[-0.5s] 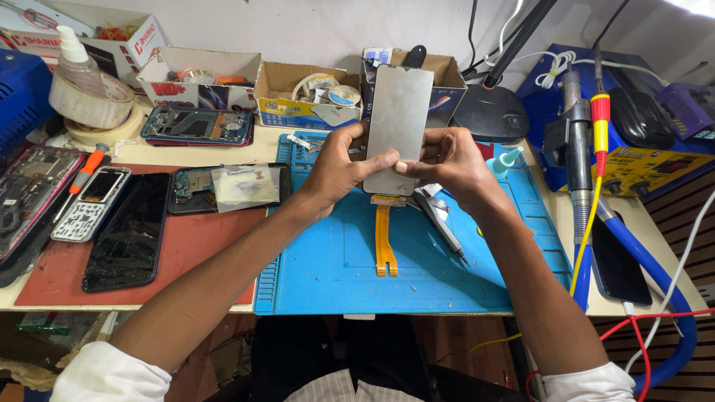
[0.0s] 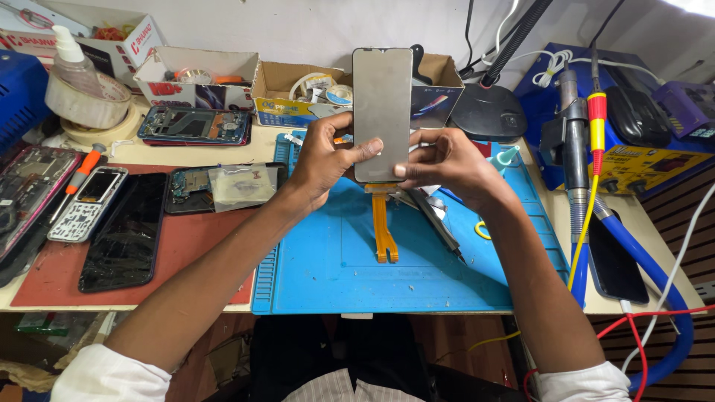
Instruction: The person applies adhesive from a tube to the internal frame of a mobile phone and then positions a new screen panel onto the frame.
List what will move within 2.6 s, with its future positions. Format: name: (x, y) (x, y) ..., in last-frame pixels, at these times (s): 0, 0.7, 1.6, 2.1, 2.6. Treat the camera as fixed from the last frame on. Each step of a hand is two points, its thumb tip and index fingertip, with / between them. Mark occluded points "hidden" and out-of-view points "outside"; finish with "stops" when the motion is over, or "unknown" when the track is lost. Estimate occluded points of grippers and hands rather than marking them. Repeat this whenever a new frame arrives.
phone screen panel with orange flex cable: (382, 115) (369, 128) (356, 251) stops
left hand: (383, 147)/(382, 134) (338, 93)/(353, 105) (349, 237)/(362, 219) (369, 239)/(374, 224) (368, 255)/(368, 226)
right hand: (396, 170)/(394, 159) (405, 169)/(395, 157) (402, 248)/(396, 234) (404, 231)/(403, 214) (396, 233)/(401, 208)

